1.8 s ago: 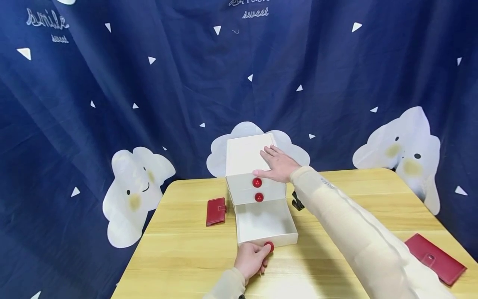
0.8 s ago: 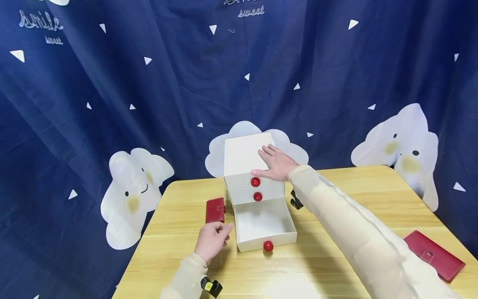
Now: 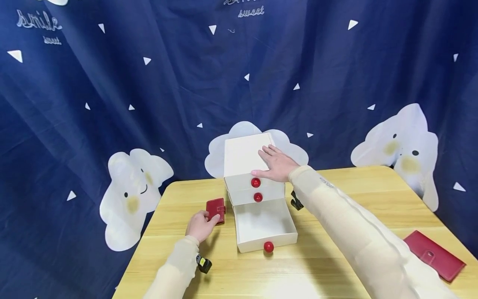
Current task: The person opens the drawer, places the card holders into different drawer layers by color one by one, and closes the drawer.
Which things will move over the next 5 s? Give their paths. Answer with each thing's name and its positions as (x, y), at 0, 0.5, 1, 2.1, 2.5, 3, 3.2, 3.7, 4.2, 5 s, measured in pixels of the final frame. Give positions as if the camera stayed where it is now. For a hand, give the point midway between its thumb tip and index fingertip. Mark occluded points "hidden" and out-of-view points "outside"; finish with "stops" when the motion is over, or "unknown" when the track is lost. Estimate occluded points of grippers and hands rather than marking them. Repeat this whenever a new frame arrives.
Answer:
small dark red card holder: (215, 211) (216, 210) (216, 210) (217, 211) (218, 214) (216, 217) (216, 218) (216, 219) (214, 217) (221, 219)

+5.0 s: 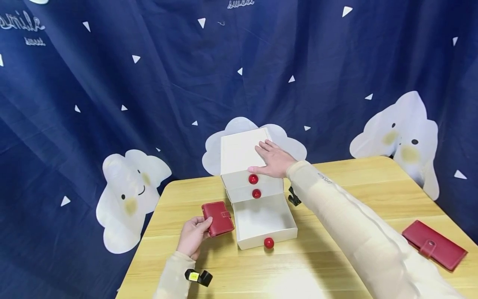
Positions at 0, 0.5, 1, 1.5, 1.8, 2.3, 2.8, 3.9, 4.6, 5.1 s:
small dark red card holder: (218, 218) (229, 219) (241, 217) (247, 218) (254, 217) (260, 215) (262, 214) (271, 207) stops
left hand: (209, 219) (221, 220) (233, 217) (242, 217) (248, 218) (255, 216) (257, 214) (262, 204) stops

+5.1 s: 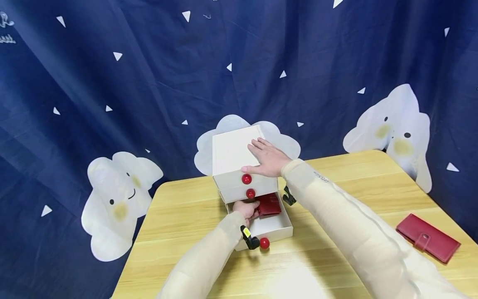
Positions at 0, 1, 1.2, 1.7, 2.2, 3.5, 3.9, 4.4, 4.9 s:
left hand: (256, 203) (255, 206) (254, 206) (256, 208) (260, 207) (225, 170) (230, 164) (232, 161) unknown

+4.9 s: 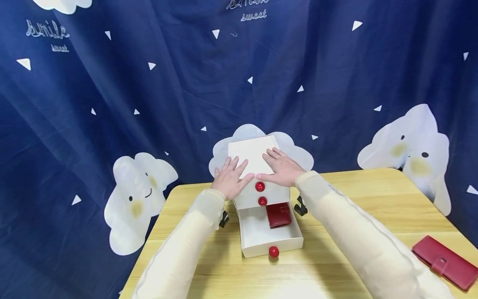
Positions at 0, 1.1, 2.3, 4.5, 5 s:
right hand: (259, 165) (267, 170) (349, 191) unknown

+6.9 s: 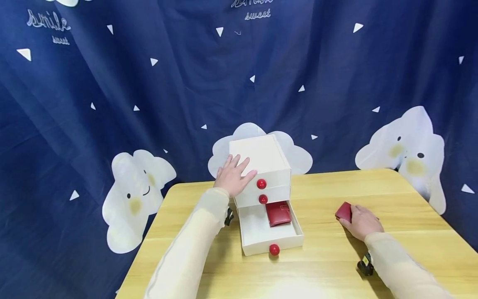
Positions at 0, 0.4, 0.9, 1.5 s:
right hand: (347, 214) (341, 212) (340, 212) (355, 204)

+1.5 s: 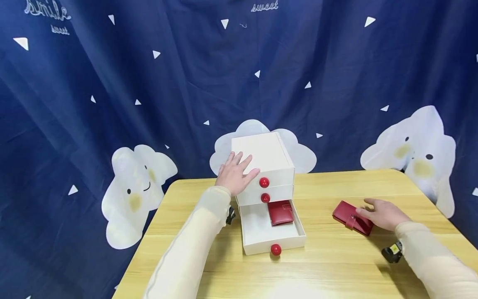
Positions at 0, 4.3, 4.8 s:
long red card holder with snap strap: (353, 218) (344, 223) (332, 219)
right hand: (361, 206) (350, 225) (339, 221)

